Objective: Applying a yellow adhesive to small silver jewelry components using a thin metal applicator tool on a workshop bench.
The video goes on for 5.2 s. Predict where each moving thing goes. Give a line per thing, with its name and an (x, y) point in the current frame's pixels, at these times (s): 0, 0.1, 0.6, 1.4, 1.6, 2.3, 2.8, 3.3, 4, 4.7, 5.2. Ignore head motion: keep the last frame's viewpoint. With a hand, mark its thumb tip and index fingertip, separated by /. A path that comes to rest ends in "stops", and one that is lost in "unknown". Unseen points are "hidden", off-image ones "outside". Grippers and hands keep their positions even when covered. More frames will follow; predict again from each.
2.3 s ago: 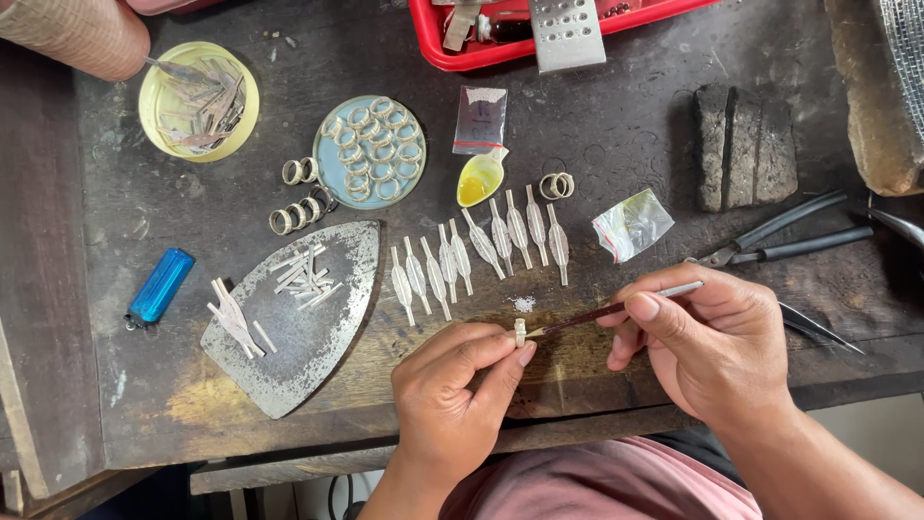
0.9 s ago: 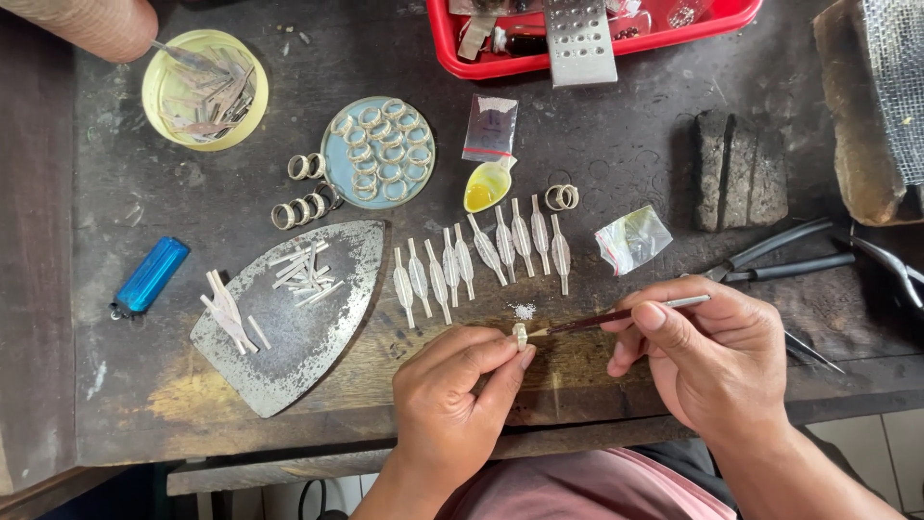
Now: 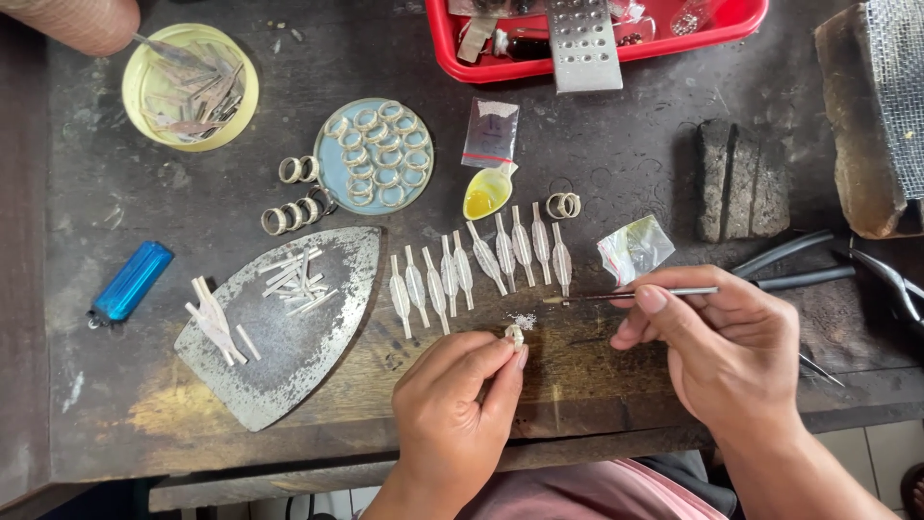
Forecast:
small silver ring: (514, 335) (516, 334) (516, 334) (519, 333) (522, 335) (520, 342) (521, 342) stops
thin red-and-silver applicator brush: (630, 295) (625, 313) (611, 321) (611, 322) (618, 320) (611, 324) (612, 326) (614, 329) (621, 326) (619, 333) (630, 339)
left hand: (519, 347)/(516, 349) (521, 346)/(517, 348) (521, 345)/(517, 348) (525, 342)/(520, 348) (526, 345)/(523, 350) (532, 357)/(523, 359) stops
right hand: (644, 296)/(635, 287) (646, 309)/(634, 304) (628, 317)/(618, 313) (625, 321)/(617, 313) (637, 317)/(624, 313) (634, 322)/(619, 320) (635, 327)/(619, 319) (639, 329)/(621, 320) (648, 327)/(630, 321) (644, 330)/(626, 322) (657, 336)/(637, 326)

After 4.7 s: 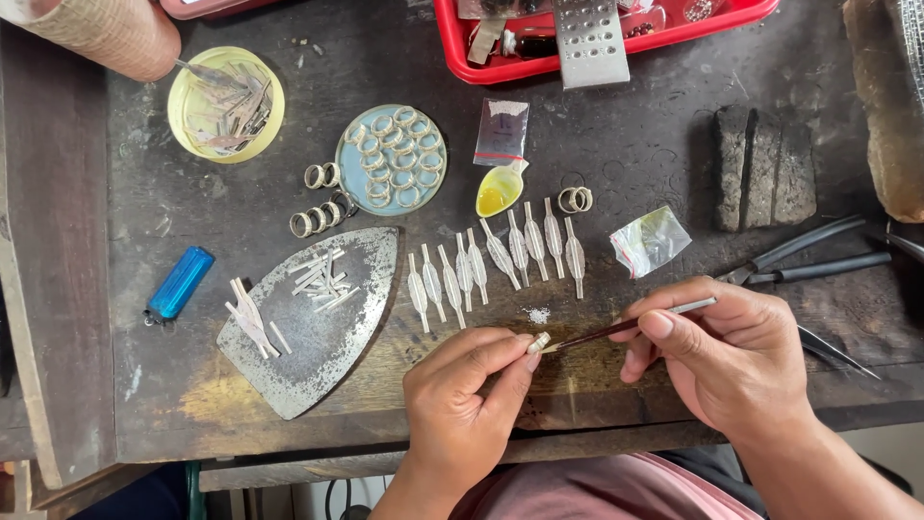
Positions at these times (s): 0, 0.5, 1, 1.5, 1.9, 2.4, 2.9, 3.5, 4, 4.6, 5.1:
small silver ring: (539, 342) (532, 341) (526, 341) (526, 341) (512, 339) (503, 339) (521, 351) (528, 355) (528, 356) (520, 346) (521, 347)
left hand: (537, 352)/(534, 344) (541, 352)/(532, 351) (539, 353)/(526, 360) (530, 353)/(523, 350) (517, 355)/(508, 351) (512, 353)/(502, 355) (510, 352)/(512, 342) (513, 350)/(517, 348) (514, 350)/(517, 348) (529, 354)/(520, 362) (531, 354)/(521, 362)
right hand: (652, 322)/(635, 315) (664, 328)/(646, 318) (646, 328)/(626, 317) (668, 325)/(650, 314) (670, 324)/(655, 315) (667, 323)/(652, 318) (660, 333)/(647, 326) (642, 339)/(630, 327) stops

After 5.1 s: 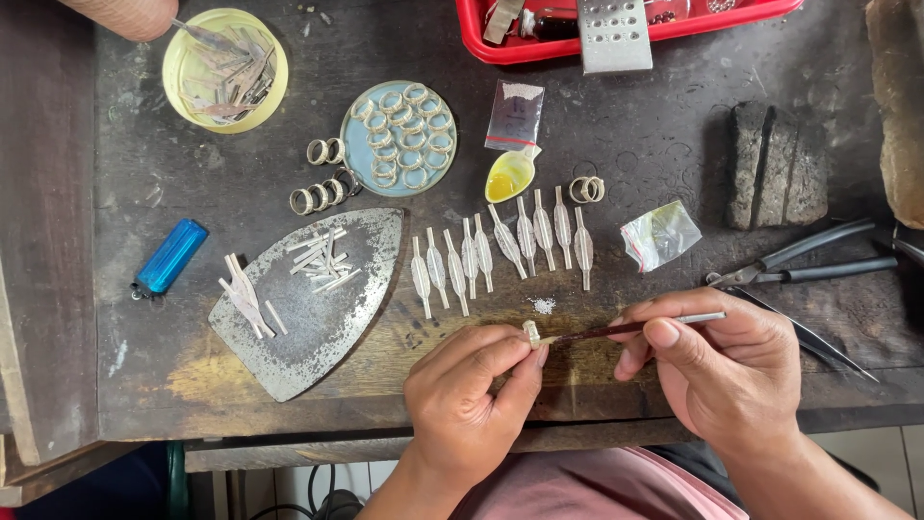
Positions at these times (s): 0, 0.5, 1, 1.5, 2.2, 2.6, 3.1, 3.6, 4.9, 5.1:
small silver ring: (531, 334) (531, 333) (536, 335) (536, 334) (537, 332) (534, 335) (515, 321) (534, 297) (531, 291) (529, 287)
thin red-and-silver applicator brush: (634, 328) (637, 326) (637, 327) (636, 325) (636, 323) (646, 325) (659, 192) (571, 119) (566, 123) (572, 110)
left hand: (541, 341)/(531, 349) (539, 340)/(530, 351) (534, 343)/(528, 344) (535, 345)/(530, 343) (543, 343)/(533, 351) (540, 343)/(533, 352) (516, 335)/(514, 324) (533, 296)/(530, 294) (526, 296)/(526, 291) (524, 292)/(525, 285)
right hand: (658, 331)/(639, 314) (663, 331)/(645, 313) (661, 328)/(645, 314) (660, 330)/(644, 313) (661, 331)/(643, 314) (675, 325)/(659, 311) (671, 192)/(659, 181) (574, 103)/(573, 116) (572, 111)/(569, 123) (574, 98)/(571, 117)

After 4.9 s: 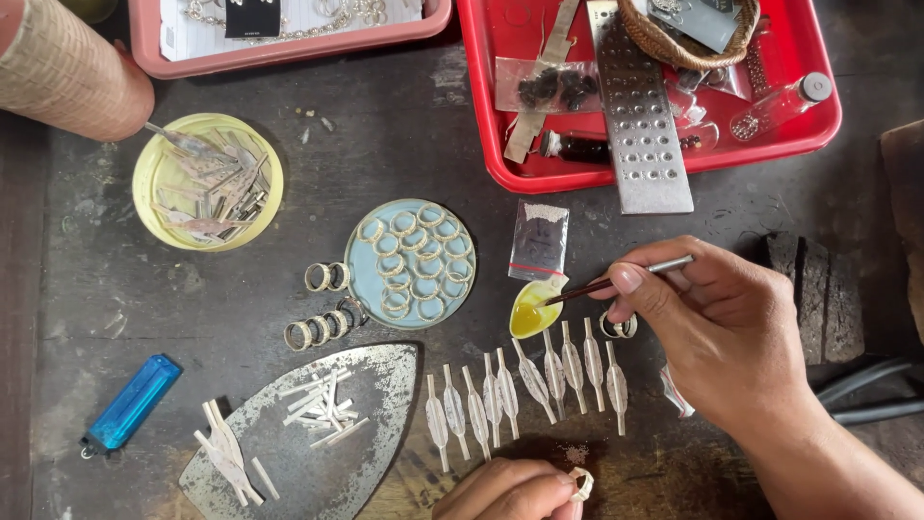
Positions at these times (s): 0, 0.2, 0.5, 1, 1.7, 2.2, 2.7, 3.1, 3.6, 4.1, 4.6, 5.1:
small silver ring: (580, 484) (577, 477) (581, 481) outside outside outside outside outside outside outside outside (560, 518)
thin red-and-silver applicator brush: (609, 282) (619, 273) (638, 282) outside outside outside outside outside (784, 511) (614, 290) (612, 290) (653, 313)
left hand: (574, 488)/(576, 486) (570, 479)/(574, 477) (572, 492)/(576, 484) outside outside outside outside outside outside outside outside outside
right hand: (617, 272)/(612, 280) (623, 264)/(616, 277) (650, 270)/(638, 277) outside/(791, 509) outside outside outside outside (772, 511)/(761, 482) (617, 283)/(613, 287) (614, 282)/(612, 285) (659, 299)/(649, 300)

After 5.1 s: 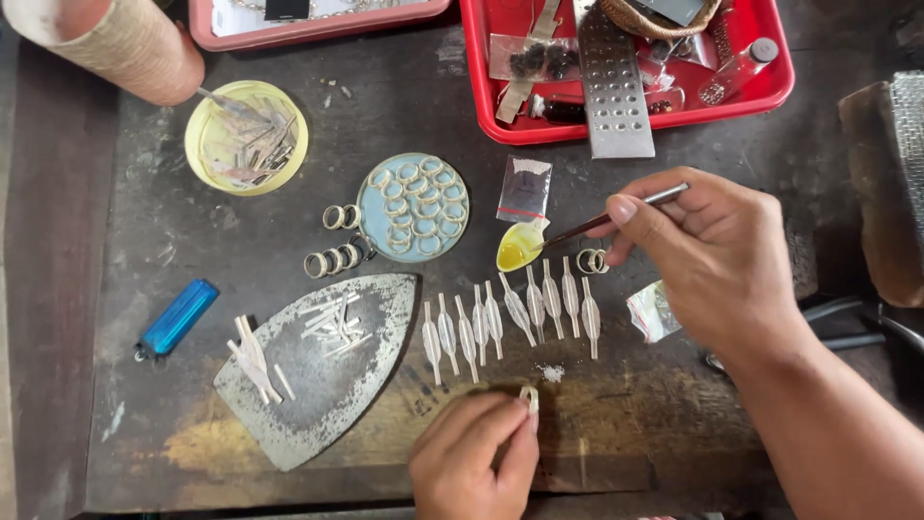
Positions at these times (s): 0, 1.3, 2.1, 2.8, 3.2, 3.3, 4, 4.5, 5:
small silver ring: (528, 400) (536, 382) (538, 381) (539, 381) (539, 382) (539, 382) (531, 390) (544, 398) (527, 374)
thin red-and-silver applicator brush: (606, 220) (630, 428) (631, 435) (629, 436) (630, 437) (630, 438) (615, 234) (582, 219) (590, 216)
left hand: (536, 406)/(533, 408) (538, 390)/(539, 396) (540, 391)/(540, 395) (541, 391)/(541, 394) (541, 390)/(541, 395) (541, 391)/(541, 394) (540, 400)/(537, 397) (543, 410)/(546, 401) (532, 385)/(528, 381)
right hand: (609, 205)/(604, 210) (638, 433)/(639, 429) (639, 442)/(639, 434) (635, 442)/(634, 430) (634, 444)/(634, 433) (637, 445)/(635, 433) (627, 231)/(621, 234) (588, 212)/(582, 221) (594, 208)/(591, 214)

